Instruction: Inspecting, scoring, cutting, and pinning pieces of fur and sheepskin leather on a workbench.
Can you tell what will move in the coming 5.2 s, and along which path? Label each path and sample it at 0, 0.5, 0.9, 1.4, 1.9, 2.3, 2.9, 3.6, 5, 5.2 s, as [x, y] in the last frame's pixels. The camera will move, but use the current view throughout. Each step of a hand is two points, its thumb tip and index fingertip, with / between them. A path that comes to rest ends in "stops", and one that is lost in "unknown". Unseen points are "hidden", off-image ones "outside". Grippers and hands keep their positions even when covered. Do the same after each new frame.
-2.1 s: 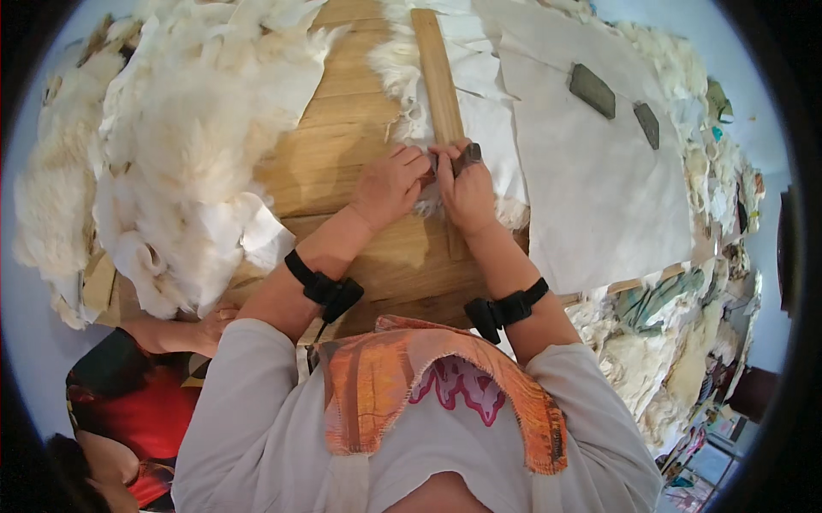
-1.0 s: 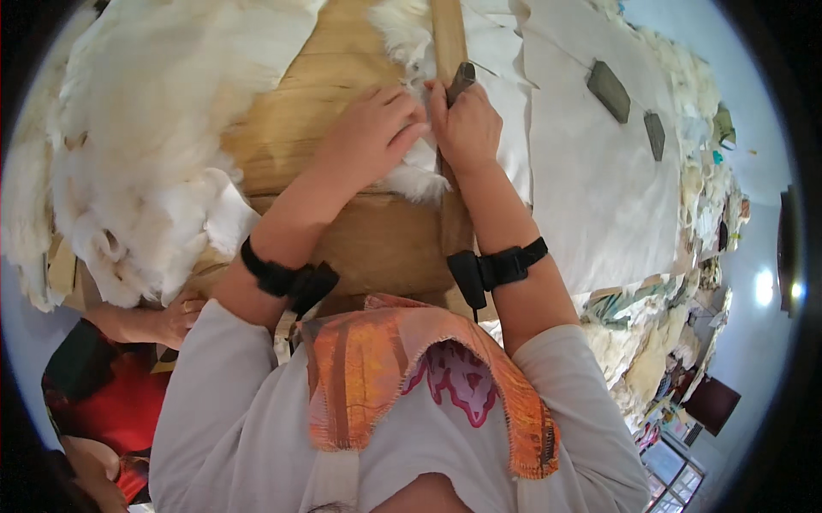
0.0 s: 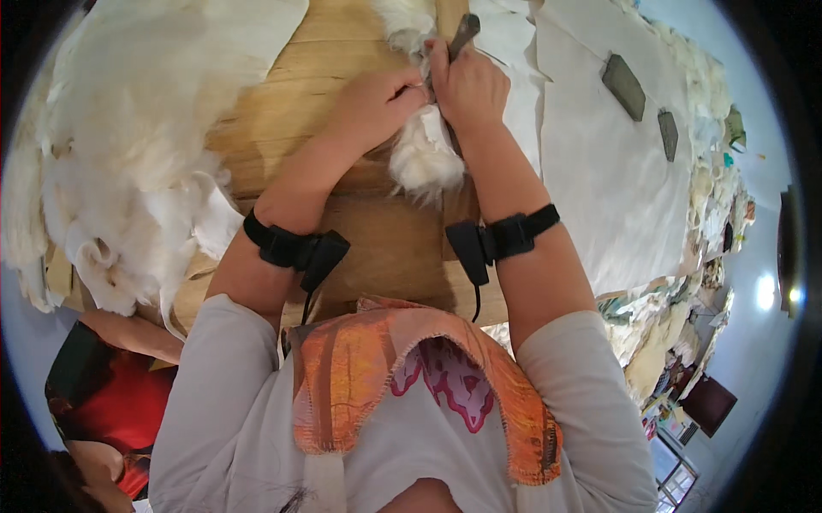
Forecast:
long wooden ruler: [456, 83] [456, 83] [456, 83] [456, 83] [456, 83] [467, 92] [583, 99] [583, 99] [729, 250] [706, 227]
curved-blade metal knife: [457, 41] [500, 22] [467, 14] [474, 19] [564, 86] [476, 94] [603, 131] [603, 131] [704, 254] [708, 216]
white fur strip: [421, 115] [416, 93] [414, 100] [410, 92] [413, 82] [411, 90] [410, 95] hidden hidden hidden
large grey-white pattern sheet: [614, 154] [614, 154] [614, 154] [614, 154] [614, 154] [614, 154] [614, 154] [614, 154] [656, 188] [655, 182]
left hand: [425, 96]/[416, 95] [425, 29]/[414, 22] [422, 36]/[416, 32] [422, 25]/[416, 19] [419, 126]/[421, 89] [411, 165]/[421, 128] [414, 134]/[417, 112] outside [624, 193]/[619, 175] [648, 181]/[666, 146]
right hand: [435, 47]/[449, 67] [484, 16]/[456, 20] [449, 20]/[443, 27] [444, 22]/[444, 34] [519, 42]/[495, 62] [441, 93]/[474, 74] [417, 74]/[432, 38] [426, 73]/[434, 40] [730, 185]/[708, 174] [696, 202]/[692, 166]

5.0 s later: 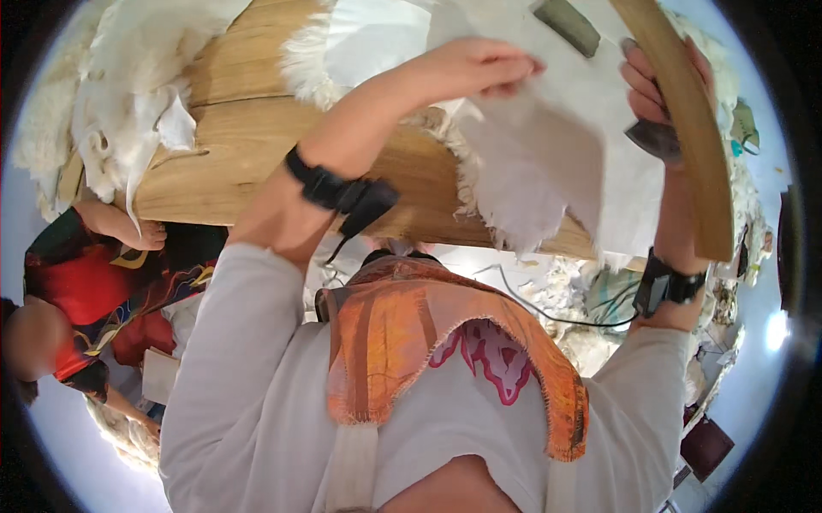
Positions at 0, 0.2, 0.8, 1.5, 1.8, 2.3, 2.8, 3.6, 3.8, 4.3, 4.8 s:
long wooden ruler: [688, 103] [653, 99] [576, 96] [566, 92] stops
curved-blade metal knife: [650, 115] [655, 89] [581, 126] [585, 133] [598, 129] [603, 116] [606, 166] [531, 214] [526, 198] [503, 150] [479, 117]
large white sheepskin hide: [456, 109] [456, 109] [525, 147] [511, 122] [500, 101] [500, 81] [496, 126] [481, 100] stops
long white fur strip: hidden hidden hidden hidden hidden hidden hidden [449, 139] [450, 140] [451, 142] [455, 155]
large grey-white pattern sheet: [604, 103] [601, 95] [635, 118] stops
left hand: [524, 76]/[531, 71] [565, 69]/[570, 22] [495, 199]/[505, 180] [382, 111]/[388, 83] [398, 80]/[403, 72] [410, 43]/[409, 42] [461, 144]/[462, 128] [491, 220]/[487, 217] [497, 224]/[491, 220] [498, 232]/[498, 230] [500, 240]/[503, 235]
right hand: [665, 38]/[625, 29] [638, 82]/[628, 54] [565, 143]/[562, 116] [566, 136]/[560, 132] [578, 130]/[570, 123] [586, 113]/[576, 106] [604, 175]/[600, 177] [510, 209]/[495, 195] [505, 198]/[493, 187] [484, 154]/[472, 142] [464, 125]/[454, 119]

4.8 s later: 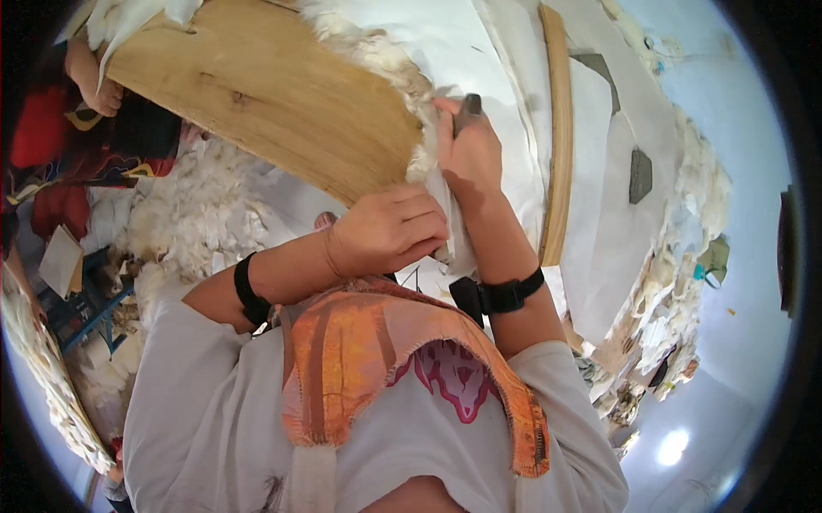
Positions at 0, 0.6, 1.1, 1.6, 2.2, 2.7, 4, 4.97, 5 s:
long wooden ruler: [561, 131] [561, 131] [561, 131] [561, 131] [482, 42] [428, 51] [426, 72] stops
curved-blade metal knife: [466, 114] [481, 101] [467, 90] [601, 145] [519, 104] [469, 100] [378, 6] [408, 19] [410, 17]
long white fur strip: [424, 135] [420, 124] [419, 122] [417, 113] [417, 113] [417, 113] [421, 109] [419, 119] [422, 120]
left hand: [432, 240]/[437, 235] [436, 134]/[423, 127] [434, 129]/[429, 134] [399, 73]/[400, 54] [341, 11]/[331, 13] [342, 12]/[333, 15] outside/[334, 6] [377, 53]/[372, 45] [378, 50]/[372, 42]
right hand: [447, 113]/[440, 104] [466, 90]/[449, 84] [447, 86]/[437, 82] [579, 142]/[580, 153] [506, 114]/[513, 70] [461, 109]/[449, 67] outside/[371, 11] [391, 26]/[394, 26] [392, 26]/[396, 28]

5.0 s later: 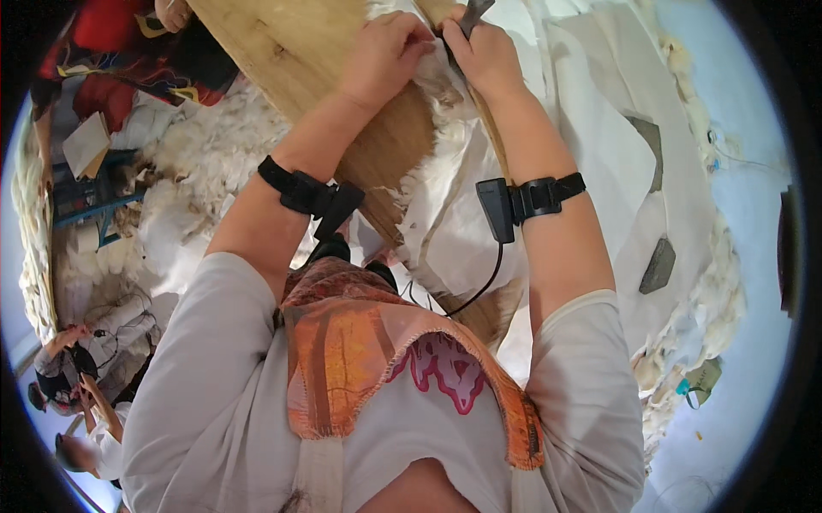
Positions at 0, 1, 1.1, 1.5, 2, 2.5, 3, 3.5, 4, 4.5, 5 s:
long wooden ruler: [477, 96] [477, 96] [477, 96] [477, 96] [477, 96] [499, 107] [585, 115] stops
curved-blade metal knife: [467, 23] [485, 63] [486, 64] [501, 91] [523, 92] [520, 157] [600, 219] stops
long white fur strip: [450, 128] [446, 128] [446, 128] [443, 137] [444, 130] [437, 134] [442, 136] [436, 110] outside outside [206, 20]
left hand: [429, 47]/[425, 38] [448, 79]/[442, 65] [450, 86]/[444, 68] [446, 83]/[443, 70] [426, 78]/[431, 52] [444, 142]/[459, 119] [447, 146]/[463, 132] [428, 50]/[438, 62] outside unknown
right hand: [449, 28]/[455, 32] [467, 64]/[461, 58] [466, 63]/[461, 59] [482, 81]/[477, 83] [509, 74]/[504, 99] [518, 163]/[533, 145] [536, 127]/[549, 93] [480, 97]/[503, 67] [476, 93]/[502, 63] [474, 87]/[500, 58] [502, 91]/[522, 62]

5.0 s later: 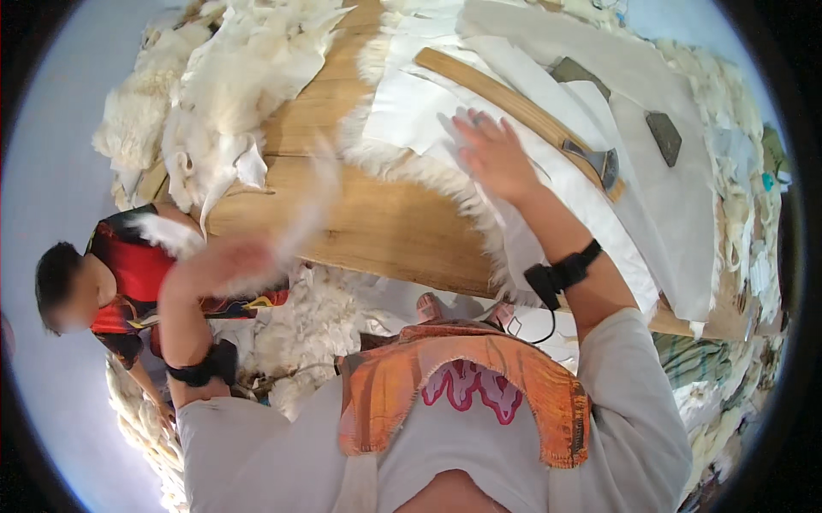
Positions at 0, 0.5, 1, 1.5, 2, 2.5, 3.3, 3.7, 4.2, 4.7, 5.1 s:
long wooden ruler: [529, 113] [515, 107] [518, 106] [606, 144] [638, 183] stops
curved-blade metal knife: [595, 160] [574, 149] [576, 146] [633, 183] [658, 182] [568, 265] [537, 274] [554, 258] [560, 221] [559, 212] [573, 237]
large white sheepskin hide: [475, 135] [478, 150] [480, 150] [511, 167] [524, 173] [539, 176] [533, 183] stops
small white fur scrap: hidden hidden hidden hidden hidden hidden hidden [557, 267] [569, 267] [582, 301] hidden
left hand: [231, 236]/[241, 220] [418, 137]/[408, 104] [467, 144]/[464, 108] [551, 232]/[566, 190] [527, 273]/[527, 253] [561, 279]/[580, 254] [527, 291]/[542, 280] [547, 264]/[572, 251] [557, 238]/[574, 219] [558, 228]/[571, 200] [571, 256]/[586, 230]
right hand: [471, 151]/[463, 122] [568, 155]/[567, 130] [568, 157]/[561, 130] [622, 187]/[623, 161] [642, 183]/[646, 167] [557, 286]/[570, 263] [546, 288]/[549, 284] [551, 291]/[554, 284] [569, 293]/[575, 280] [593, 333]/[598, 325] [642, 348]/[666, 325]

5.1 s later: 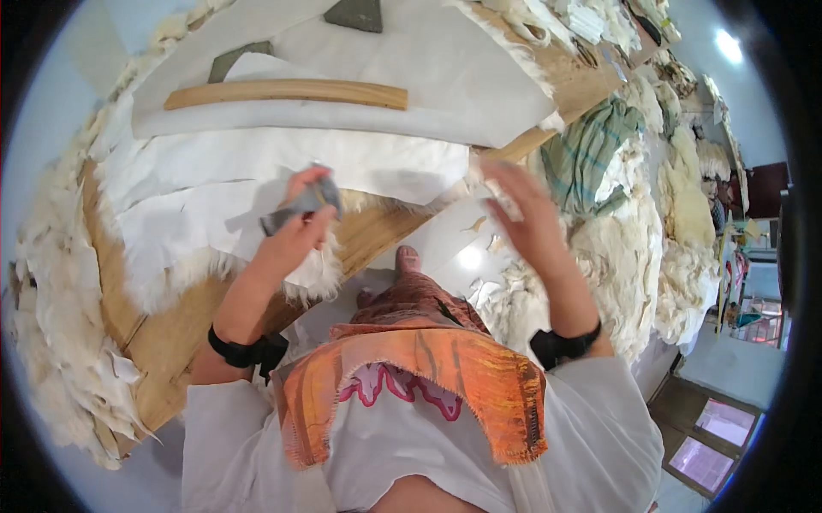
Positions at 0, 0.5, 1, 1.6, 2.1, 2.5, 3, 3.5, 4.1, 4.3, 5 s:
long wooden ruler: [285, 90] [282, 87] [366, 4] [441, 27] [428, 21] stops
curved-blade metal knife: [303, 205] [349, 85] [433, 3] [481, 40] [525, 96] [527, 106] [527, 107] [506, 122] [492, 123] [465, 112] [431, 103]
large white sheepskin hide: [270, 180] [247, 189] [293, 152] [359, 136] [339, 119] stops
left hand: [330, 214]/[325, 178] [384, 183]/[378, 157] [391, 115]/[389, 89] [467, 103]/[462, 98] [523, 129]/[525, 140] [523, 127]/[526, 137] [519, 127]/[523, 138] [516, 140]/[518, 144] [531, 137]/[531, 147] [538, 135]/[540, 146] [566, 140]/[561, 151]
right hand: [489, 209]/[489, 167] [346, 106]/[341, 86] [429, 23]/[405, 11] [476, 45]/[465, 30] [519, 99]/[512, 106] [519, 107]/[507, 107] [520, 111]/[510, 111] [514, 130]/[503, 126] [495, 127]/[481, 117] [478, 123]/[466, 116] [440, 109]/[423, 103]

